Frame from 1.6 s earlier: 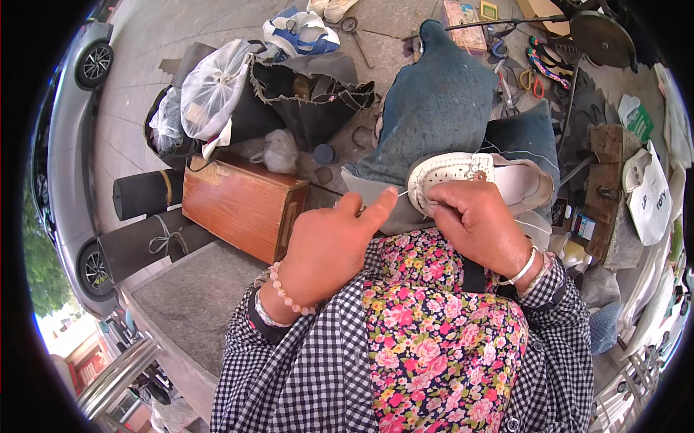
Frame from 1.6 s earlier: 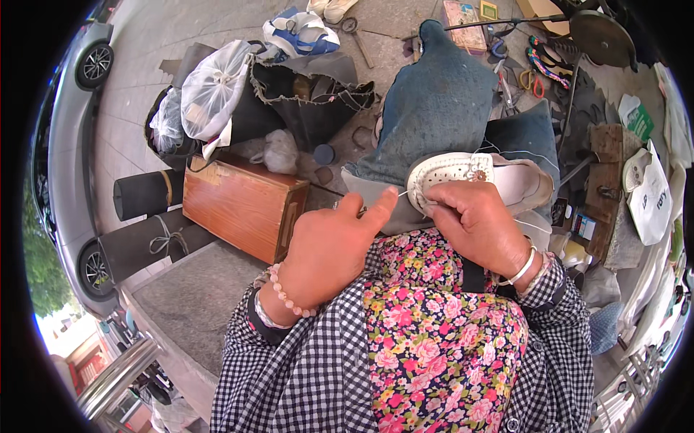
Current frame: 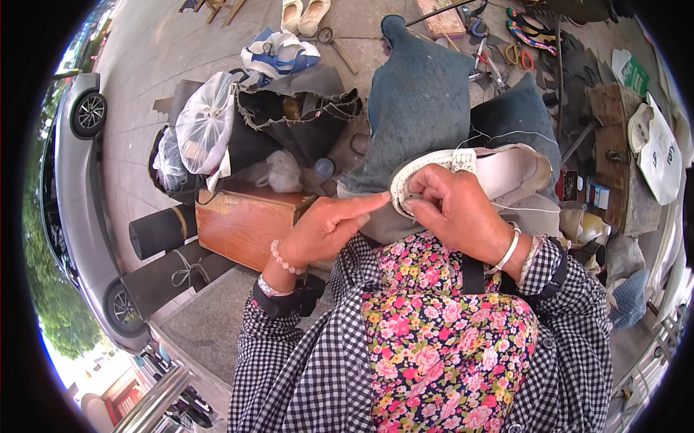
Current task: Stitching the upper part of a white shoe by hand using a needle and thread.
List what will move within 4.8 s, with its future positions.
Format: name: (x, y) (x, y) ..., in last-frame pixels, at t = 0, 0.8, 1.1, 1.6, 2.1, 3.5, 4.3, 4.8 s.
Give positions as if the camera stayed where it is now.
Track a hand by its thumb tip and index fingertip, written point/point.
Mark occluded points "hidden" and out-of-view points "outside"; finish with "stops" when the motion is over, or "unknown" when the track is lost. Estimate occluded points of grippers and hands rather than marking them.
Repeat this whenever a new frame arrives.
white perforated loafer with flower ornaments: (477, 175) (477, 176) (474, 176) (475, 179) (476, 179) (475, 177) (495, 173) (493, 174)
white sewing thread: (510, 208) (511, 208) (512, 208) (511, 207) (512, 207) (507, 208) (526, 208) (527, 209)
right hand: (414, 206)/(420, 195) (412, 207)/(417, 194) (416, 215)/(419, 201) (422, 223)/(416, 200) (424, 228)/(418, 204) (419, 214)/(422, 206) (414, 196)/(410, 185) (413, 197)/(410, 189)

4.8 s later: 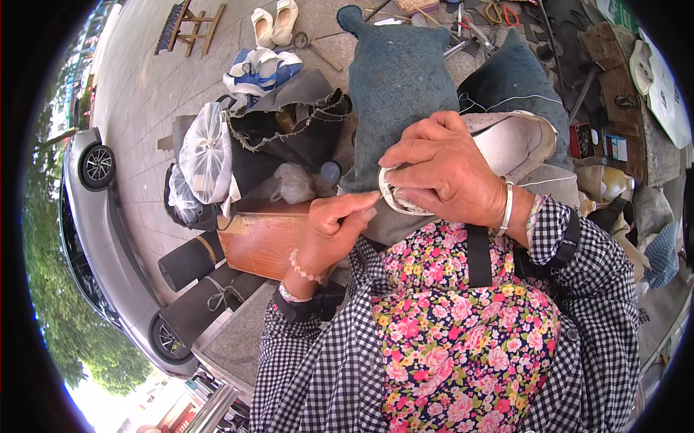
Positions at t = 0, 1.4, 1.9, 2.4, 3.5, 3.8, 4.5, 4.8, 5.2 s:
white perforated loafer with flower ornaments: (488, 152) (492, 140) (490, 139) (463, 136) (471, 158) stops
metal stitching awl with ring handle: hidden (371, 203) (371, 208) (375, 207) (382, 206) (384, 207) (385, 207) (388, 209) (380, 209)
white sewing thread: (534, 183) (548, 180) (520, 100) (542, 180) (518, 186) stops
left hand: (369, 212)/(378, 196) (363, 214)/(373, 200) (368, 217)/(377, 201) (369, 218)/(375, 203) (373, 220)/(379, 202) (372, 221)/(380, 201) (364, 231)/(380, 203) (369, 237)/(383, 205) (381, 220)/(385, 202)
right hand: (407, 193)/(401, 185) (404, 183)/(400, 178) (400, 188)/(396, 177) (428, 191)/(436, 179) (423, 207)/(418, 199) (423, 212)/(420, 201) stops

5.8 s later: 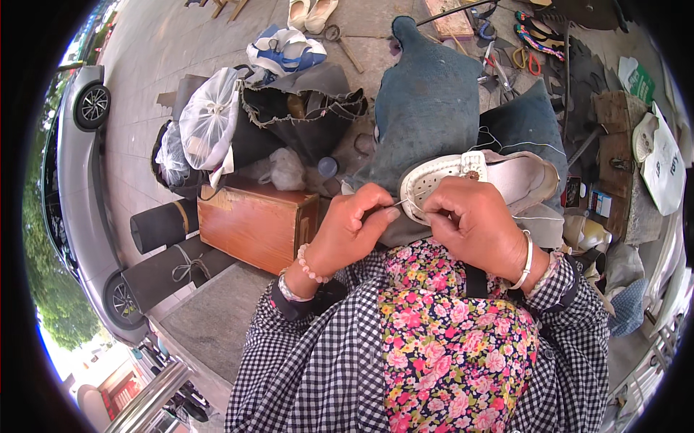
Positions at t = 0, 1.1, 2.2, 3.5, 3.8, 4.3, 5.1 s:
white perforated loafer with flower ornaments: (480, 175) (451, 195) (475, 174) (462, 222) (466, 221) (466, 215) (456, 206)
metal stitching awl with ring handle: (375, 210) (397, 202) (380, 204) (377, 226) (313, 253) (350, 208) (324, 183)
white sewing thread: (412, 205) (462, 167) (533, 207) (392, 222) (380, 226) (368, 195) (373, 189)
left hand: (393, 213)/(389, 208) (395, 205)/(395, 201) (401, 206)/(390, 204) (360, 235)/(374, 217) (326, 256)/(338, 264) (348, 203)/(363, 214) (309, 163)/(334, 187)
right hand: (433, 220)/(435, 213) (475, 175)/(460, 173) (455, 202)/(443, 195) (420, 215)/(407, 214) (426, 215)/(412, 212) (421, 199)/(397, 195) (419, 189)/(403, 182)

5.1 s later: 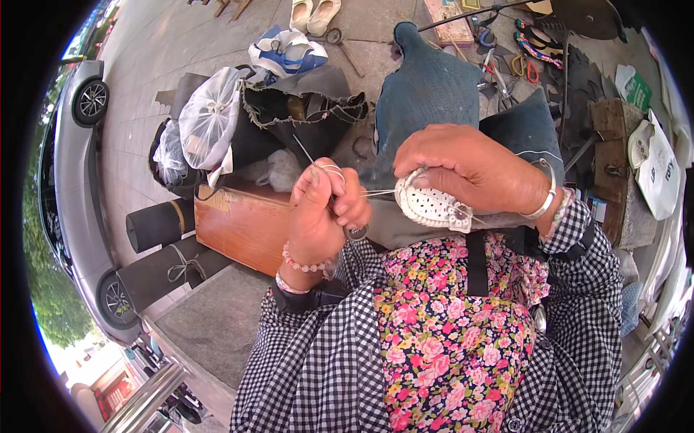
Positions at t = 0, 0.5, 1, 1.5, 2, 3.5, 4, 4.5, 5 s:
white perforated loafer with flower ornaments: (455, 210) (449, 194) (446, 197) (466, 189) (466, 192) (461, 196) (464, 184) stops
metal stitching awl with ring handle: (327, 186) (341, 164) (341, 167) (340, 169) (345, 163) (226, 167) (283, 192) (344, 180) (371, 174)
white sewing thread: (375, 193) (378, 166) (379, 169) (380, 171) (382, 167) (307, 152) (347, 137) (398, 95) (536, 194)
left hand: (313, 166)/(337, 190) (322, 140)/(345, 158) unknown
right hand: (419, 193)/(405, 186) (431, 173)/(403, 147) (423, 172)/(409, 162) (419, 143)/(402, 152) (417, 157)/(399, 158) (400, 159)/(394, 154) (373, 128)/(377, 133) (395, 55)/(384, 64) (646, 200)/(639, 175)

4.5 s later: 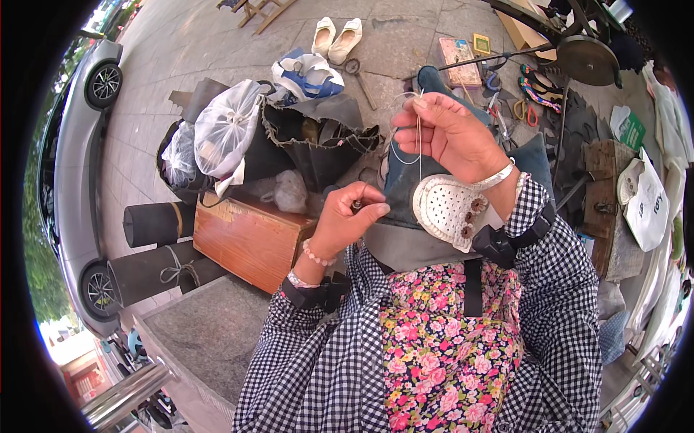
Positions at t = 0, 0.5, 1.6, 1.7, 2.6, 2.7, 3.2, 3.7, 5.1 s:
white perforated loafer with flower ornaments: (468, 214) (470, 217) (449, 228) (449, 228) (449, 230) (450, 231) (458, 222) (464, 221) (480, 215)
metal stitching awl with ring handle: (357, 206) (383, 203) (406, 209) (407, 209) (379, 215) (380, 214) (396, 205) (409, 197) hidden
white sewing thread: (419, 135) (528, 229) (440, 200) (440, 200) (437, 199) (434, 199) (430, 197) (435, 198) (429, 199)
left hand: (383, 211)/(379, 201) (416, 217)/(410, 189) (383, 231)/(401, 205) (383, 231)/(401, 205) (371, 232)/(403, 202) (372, 231)/(404, 199) (381, 223)/(409, 195) (375, 216)/(400, 198) (367, 211)/(399, 197)
right hand: (421, 100)/(410, 106) (628, 231)/(622, 210) (443, 204)/(446, 208) (443, 205)/(445, 206) (431, 203)/(430, 193) (430, 203)/(429, 193) (426, 204)/(427, 194) stops

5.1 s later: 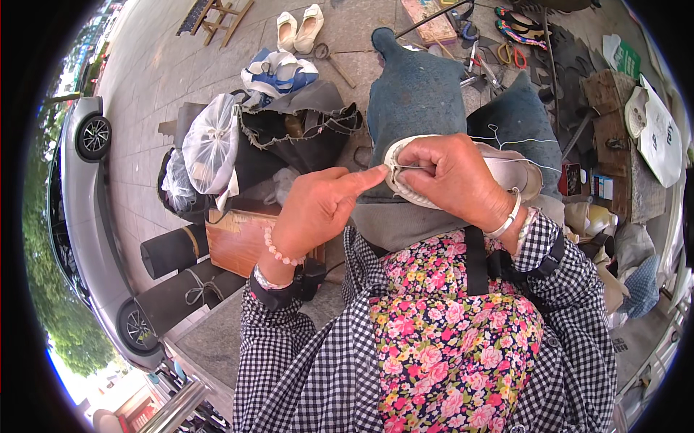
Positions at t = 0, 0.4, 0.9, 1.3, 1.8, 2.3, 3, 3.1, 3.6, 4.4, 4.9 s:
white sewing thread: (410, 167) (412, 169) (507, 166) (509, 167) stops
right hand: (404, 172)/(405, 161) (413, 185)/(414, 176) (414, 208)/(412, 193) (413, 208)/(409, 190) (415, 210)/(409, 189) (415, 210)/(412, 191) (412, 212)/(401, 180) (410, 211)/(401, 181) (414, 216)/(399, 179) (406, 211)/(399, 180) (406, 209)/(395, 175)

